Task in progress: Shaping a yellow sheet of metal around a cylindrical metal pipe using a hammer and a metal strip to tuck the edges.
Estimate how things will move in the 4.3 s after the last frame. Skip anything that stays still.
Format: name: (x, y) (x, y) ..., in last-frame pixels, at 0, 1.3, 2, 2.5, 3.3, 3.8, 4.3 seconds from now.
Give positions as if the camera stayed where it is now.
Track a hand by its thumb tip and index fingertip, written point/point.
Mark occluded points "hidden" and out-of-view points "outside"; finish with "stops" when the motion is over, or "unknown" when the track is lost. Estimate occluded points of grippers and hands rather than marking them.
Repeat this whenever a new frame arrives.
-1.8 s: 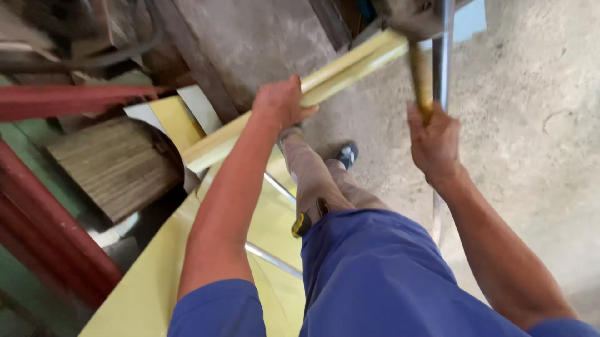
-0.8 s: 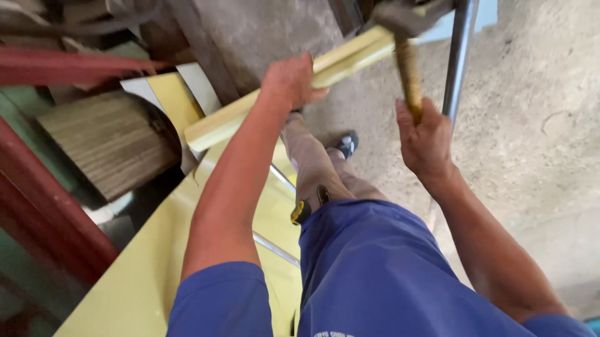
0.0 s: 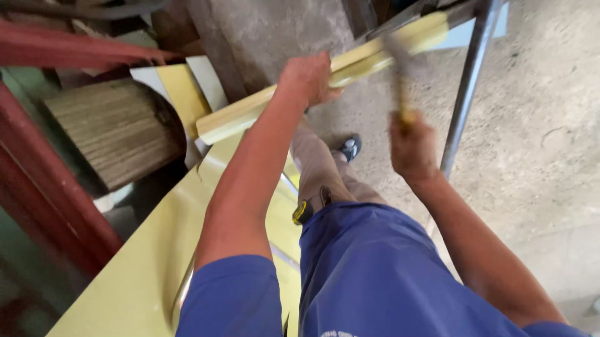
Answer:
yellow rolled metal sheet: (323, 77) (319, 85) (320, 79) (318, 79) (310, 85) (233, 127) (223, 138)
yellow-handled hammer: (404, 98) (397, 91) (411, 83) (424, 83) (438, 87) outside outside
left hand: (339, 93)/(319, 68) (335, 94)/(318, 67) (336, 91)/(319, 63) (334, 93)/(316, 69) (328, 99)/(307, 74) (280, 125)/(247, 109) (238, 109)/(220, 128)
right hand: (397, 115)/(404, 127) (394, 115)/(408, 126) (414, 106)/(425, 122) (426, 101)/(434, 119) (441, 98)/(441, 121) (572, 8)/(567, 34) outside

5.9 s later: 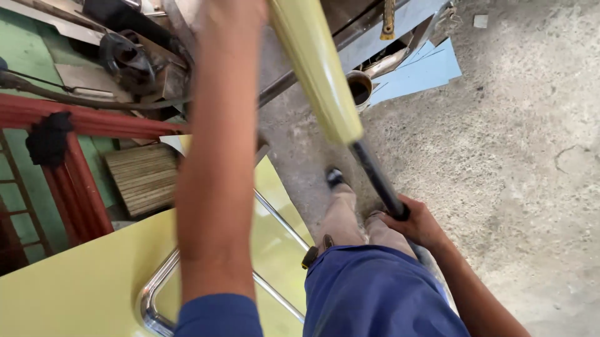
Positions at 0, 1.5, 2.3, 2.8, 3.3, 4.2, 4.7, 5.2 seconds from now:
yellow-handled hammer: (389, 11) hidden (429, 78) (409, 167) (413, 165) (419, 163) (424, 158) (416, 159)
long metal pipe: (380, 183) (359, 137) stops
right hand: (385, 220)/(396, 216) (414, 165)/(411, 158) (394, 90)/(394, 84) (397, 176)/(401, 179) (398, 175)/(402, 181) (392, 164)/(395, 171) stops

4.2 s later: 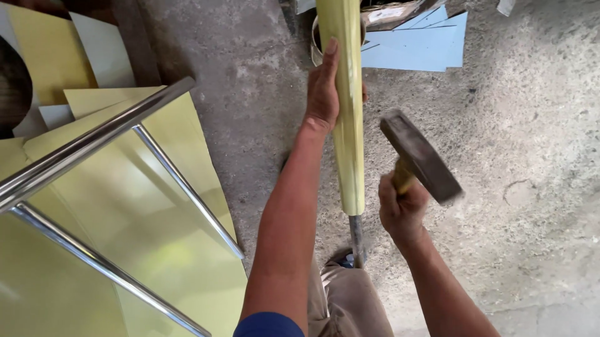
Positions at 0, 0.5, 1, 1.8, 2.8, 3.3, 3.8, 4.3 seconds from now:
yellow rolled metal sheet: (346, 94) (342, 89) (343, 94) (345, 97) (335, 72) (348, 88) (337, 121) (346, 113)
yellow-handled hammer: (406, 173) (415, 171) (402, 165) (376, 149) (371, 149) (371, 146) (364, 157) (285, 205)
left hand: (330, 48)/(357, 68) (328, 47)/(356, 69) (329, 45)/(356, 64) (328, 46)/(358, 66) (325, 51)/(352, 74) (352, 91)/(353, 79) (328, 82)/(333, 81) (318, 107)/(342, 81)
right hand: (384, 175)/(384, 187) (393, 174)/(390, 188) (382, 174)/(383, 187) (389, 168)/(376, 184) (343, 155)/(359, 150) (342, 153)/(356, 150) (334, 155)/(353, 162) (276, 197)/(269, 200)

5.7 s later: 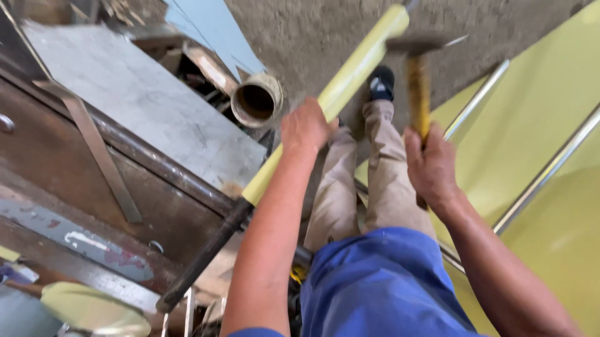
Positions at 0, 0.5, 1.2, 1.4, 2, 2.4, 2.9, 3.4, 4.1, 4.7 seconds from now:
yellow rolled metal sheet: (326, 105) (328, 101) (330, 97) (330, 101) (327, 101) (330, 100) (334, 101) (331, 106) (328, 92) (327, 100)
yellow-handled hammer: (419, 103) (415, 100) (382, 120) (408, 110) (397, 111) (388, 118) (389, 128) (371, 137) (375, 127) (375, 135)
left hand: (337, 121)/(311, 107) (336, 122)/(311, 107) (339, 120)/(314, 106) (339, 119)/(313, 104) (324, 137)/(295, 126) (321, 141)/(294, 127) (323, 142)/(298, 128) (323, 141)/(296, 125) (324, 137)/(302, 124) (326, 129)/(304, 122)
right hand: (401, 130)/(412, 138) (402, 125)/(410, 131) (393, 137)/(401, 141) (389, 141)/(401, 146) (388, 141)/(403, 146) (380, 147)/(394, 150) (381, 149)/(392, 151) (371, 159)/(386, 162) (369, 165)/(383, 165) (379, 157)/(396, 155)

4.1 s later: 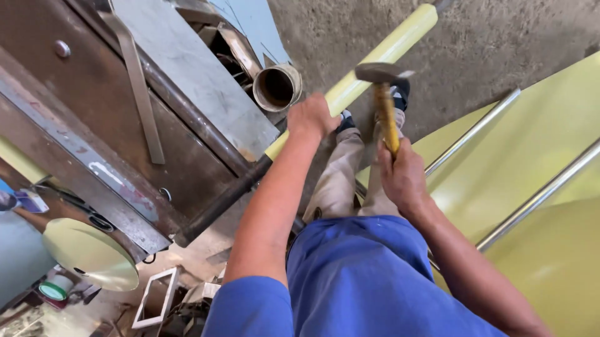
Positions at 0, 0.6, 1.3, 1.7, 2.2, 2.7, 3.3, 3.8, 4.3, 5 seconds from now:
yellow rolled metal sheet: (351, 86) (348, 94) (348, 95) (337, 102) (330, 111) (329, 111) (336, 110) (320, 100) (332, 97) (328, 97)
yellow-handled hammer: (387, 122) (385, 135) (379, 80) (109, 83) hidden hidden hidden hidden hidden hidden
long metal pipe: (345, 92) (345, 92) (345, 92) (345, 92) (345, 92) (345, 92) (340, 108) (338, 97) (348, 81) (338, 79)
flat metal strip with black handle: (128, 51) (128, 51) (128, 51) (128, 51) (157, 51) outside (367, 45) (352, 57) (397, 9) (388, 42)
left hand: (339, 126)/(321, 112) (343, 120)/(324, 112) (325, 109)/(326, 112) (325, 110)/(322, 114) (320, 116)/(316, 123) (321, 116)/(319, 119) (319, 119)/(315, 127) (354, 88)/(353, 74) (351, 94)/(350, 73) (339, 99)/(339, 76)
right hand: (376, 155)/(389, 159) (386, 155)/(402, 157) (397, 93)/(414, 82) (116, 59)/(117, 48) (162, 40)/(135, 16) outside (438, 43)/(401, 21) (406, 54)/(385, 42) (458, 14)/(440, 5) (444, 10)/outside

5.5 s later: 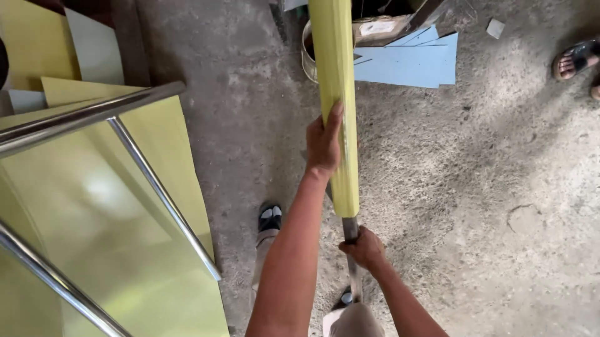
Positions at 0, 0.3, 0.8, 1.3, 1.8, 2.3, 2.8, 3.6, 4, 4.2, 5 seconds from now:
yellow rolled metal sheet: (337, 94) (328, 86) (334, 106) (333, 124) (334, 124) (340, 122) (337, 110) (344, 98) (333, 91) (334, 86) (332, 84)
long metal pipe: (340, 122) (331, 113) (328, 149) stops
flat metal strip with black handle: (330, 194) (321, 189) (391, 228) (382, 224) (385, 260) (439, 278) (366, 182) (369, 144) (349, 149) (386, 191) (348, 48)
left hand: (339, 99)/(345, 112) (328, 97)/(340, 113) (317, 100)/(345, 107) (314, 98)/(351, 115) (312, 100)/(347, 111) (317, 99)/(354, 112) (318, 95)/(348, 88) (323, 106)/(348, 104) (312, 75)/(356, 89) (309, 76)/(349, 91) (312, 81)/(346, 85)
right hand: (340, 237)/(353, 229) (335, 239)/(347, 232) (377, 264)/(387, 269) (358, 260)/(359, 267) (362, 254)/(360, 262) (375, 255)/(371, 262) (375, 230)/(371, 241) (364, 201)/(362, 213) (352, 203)/(354, 210) (365, 189)/(361, 194) (373, 112)/(365, 129)

